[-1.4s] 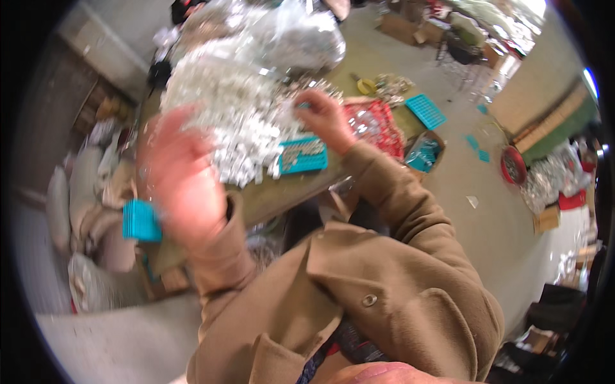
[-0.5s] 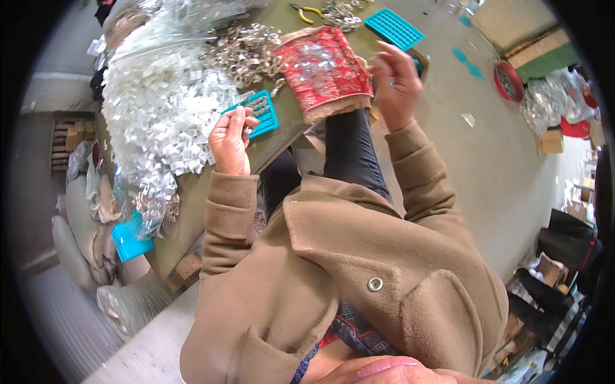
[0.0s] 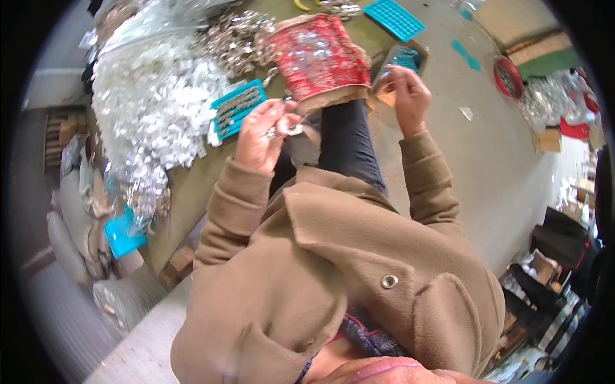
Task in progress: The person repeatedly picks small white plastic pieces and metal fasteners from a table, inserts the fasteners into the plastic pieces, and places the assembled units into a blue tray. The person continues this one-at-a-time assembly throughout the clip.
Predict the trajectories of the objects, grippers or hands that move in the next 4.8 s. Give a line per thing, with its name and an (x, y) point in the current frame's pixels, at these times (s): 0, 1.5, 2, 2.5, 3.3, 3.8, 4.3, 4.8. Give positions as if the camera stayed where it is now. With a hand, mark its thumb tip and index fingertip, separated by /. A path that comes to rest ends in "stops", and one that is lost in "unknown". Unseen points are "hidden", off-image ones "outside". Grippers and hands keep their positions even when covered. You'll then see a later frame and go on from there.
metal clasp fastener with strap: (286, 127) (234, 135) (237, 141) (233, 143) (208, 152) (215, 159) (218, 162) (226, 161)
left hand: (277, 104)/(288, 104) (227, 128)/(226, 128) (230, 134)/(227, 134) (202, 138)/(204, 139) (182, 154)/(182, 148) (197, 153)/(194, 143) (195, 155)/(188, 141) (199, 154)/(203, 145)
right hand: (393, 75)/(388, 68) (230, 118)/(232, 115) (230, 123)/(230, 121) (229, 127)/(229, 127) (193, 143)/(196, 142) (202, 150)/(203, 150) (203, 152)/(202, 153) (208, 154)/(207, 152)

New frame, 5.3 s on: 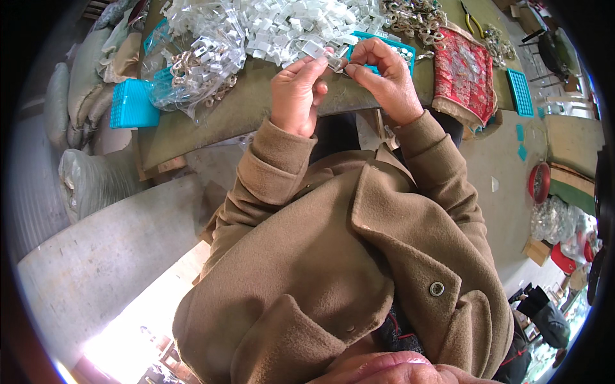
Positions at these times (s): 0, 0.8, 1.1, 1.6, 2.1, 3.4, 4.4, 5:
small white hinged plastic case: (325, 56) (357, 75) (380, 86) (382, 73) (382, 69) (371, 66) (380, 66) (380, 63)
left hand: (321, 58)/(328, 54) (356, 83)/(364, 83) (380, 97)/(384, 95) (378, 84)/(384, 79) (380, 81)/(378, 73) (367, 74)/(374, 75) (373, 81)/(376, 74) (373, 76)/(380, 73)
right hand: (350, 69)/(353, 62) (417, 83)/(417, 79) (409, 62)/(410, 58) (404, 65)/(402, 57) (400, 80)/(403, 72) (396, 64)/(396, 58) (387, 82)/(387, 78) (386, 71)/(382, 64)

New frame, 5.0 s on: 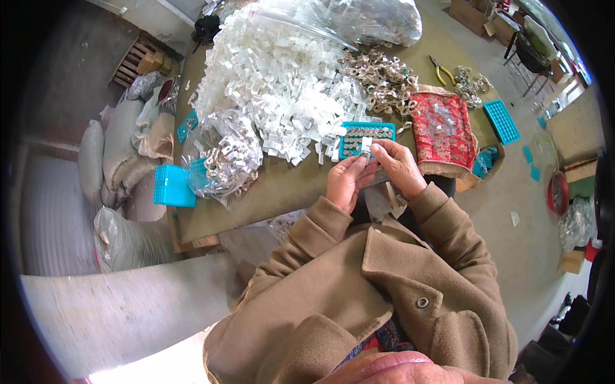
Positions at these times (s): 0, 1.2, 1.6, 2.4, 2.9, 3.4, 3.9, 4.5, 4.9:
small white hinged plastic case: (366, 147) (381, 156) (394, 157) (397, 158) (388, 153) (378, 153) (372, 153) (380, 158) (377, 158)
metal clasp fastener with strap: hidden (387, 176) (387, 180) (388, 186) (387, 184) (375, 187) stops
left hand: (362, 159)/(369, 155) (373, 152)/(382, 160) (392, 159)/(398, 154) (389, 154)/(402, 158) (375, 152)/(389, 152) (367, 151)/(379, 151) (362, 151)/(372, 153) (371, 153)/(380, 155) (367, 153)/(375, 156)
right hand: (371, 153)/(369, 146) (388, 166)/(383, 149) (449, 140)/(450, 136) (438, 138)/(435, 134) (419, 139)/(413, 137) (394, 145)/(392, 142) (382, 152)/(376, 143) (388, 157)/(388, 154) (386, 157)/(383, 155)

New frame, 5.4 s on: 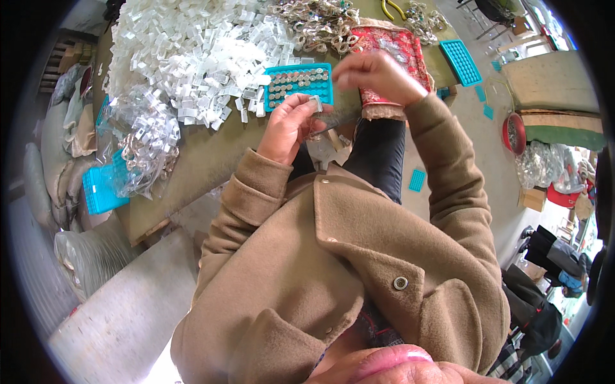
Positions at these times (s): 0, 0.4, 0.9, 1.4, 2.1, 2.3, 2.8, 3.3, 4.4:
metal clasp fastener with strap: (313, 136) (308, 137) (301, 139) (299, 147) (306, 150) (303, 151) hidden hidden hidden
metal clasp fastener with strap: hidden hidden hidden hidden hidden hidden hidden (320, 35) (300, 73)
left hand: (312, 101)/(318, 100) (310, 99)/(319, 104) (306, 92)/(310, 94) (303, 98)/(306, 101) (312, 103)/(315, 106) (308, 103)/(312, 106) (308, 104)/(312, 107) (303, 102)/(307, 104) (267, 56)/(274, 53)
right hand: (344, 80)/(337, 76) (350, 21)/(352, 21) (349, 29)/(349, 23) (350, 34)/(346, 25) (352, 38)/(355, 34) (351, 40)/(355, 38) (335, 36)/(345, 32) (323, 28)/(321, 25) (286, 53)/(290, 53)

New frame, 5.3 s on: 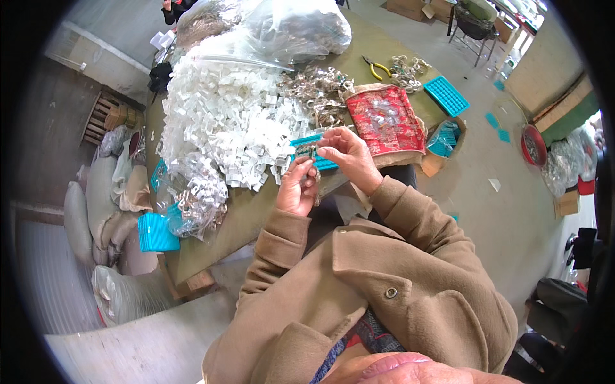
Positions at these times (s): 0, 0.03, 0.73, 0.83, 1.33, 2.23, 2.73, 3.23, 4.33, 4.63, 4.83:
small white hinged plastic case: hidden hidden hidden (271, 192) hidden hidden hidden hidden (290, 198) stops
small white hinged plastic case: hidden hidden hidden hidden (268, 176) (294, 164) (297, 161) (299, 161) (290, 171) stops
metal clasp fastener with strap: (316, 161) (316, 163) (320, 186) (324, 184) (325, 189) (316, 191) (311, 195) (324, 188) (312, 208) (316, 208) (317, 209)
left hand: (309, 163)/(309, 159) (310, 163)/(310, 159) (307, 185)/(307, 182) (289, 181)/(284, 181) (267, 182)/(268, 181) (295, 174)/(293, 163) (295, 174)/(293, 162) (300, 174)/(301, 164) (284, 173)/(291, 170) stops
right hand: (322, 151)/(319, 142) (321, 152)/(319, 147) (328, 165)/(328, 165) (326, 168)/(326, 167) (311, 176)/(313, 176) (309, 169)/(308, 169) (306, 173)/(306, 174) (308, 174)/(309, 173) (312, 174)/(313, 169) stops

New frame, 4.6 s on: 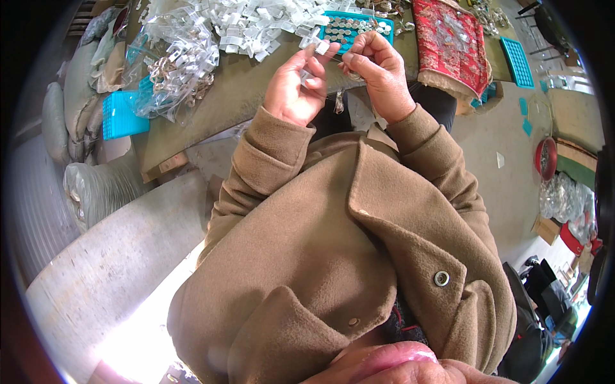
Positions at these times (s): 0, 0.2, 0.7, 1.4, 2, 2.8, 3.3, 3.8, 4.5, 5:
small white hinged plastic case: (305, 77) (305, 79) (323, 89) (325, 86) hidden hidden hidden hidden (336, 95) (336, 92)
small white hinged plastic case: (316, 42) (317, 46) (329, 56) (340, 52) (349, 49) (318, 52) (336, 46) (345, 47) (357, 58) (351, 62)
metal clasp fastener with strap: (338, 102) (338, 103) (332, 108) (337, 106) (339, 106) (322, 104) (335, 104) (341, 102) hidden hidden
left hand: (306, 45)/(319, 43) (308, 47)/(322, 46) (330, 67)/(337, 61) (333, 61)/(340, 57) (345, 64)/(348, 57) (317, 53)/(323, 55) (335, 58)/(340, 54) (344, 62)/(346, 54) (342, 64)/(350, 60) (336, 54)/(346, 59)
right hand: (347, 56)/(354, 51) (346, 61)/(352, 57) (380, 38)/(380, 34) (367, 35)/(363, 32) (355, 61)/(358, 52) (346, 41)/(347, 36) (350, 50)/(351, 41) (355, 59)/(351, 53) (355, 50)/(341, 57) (355, 68)/(340, 50)

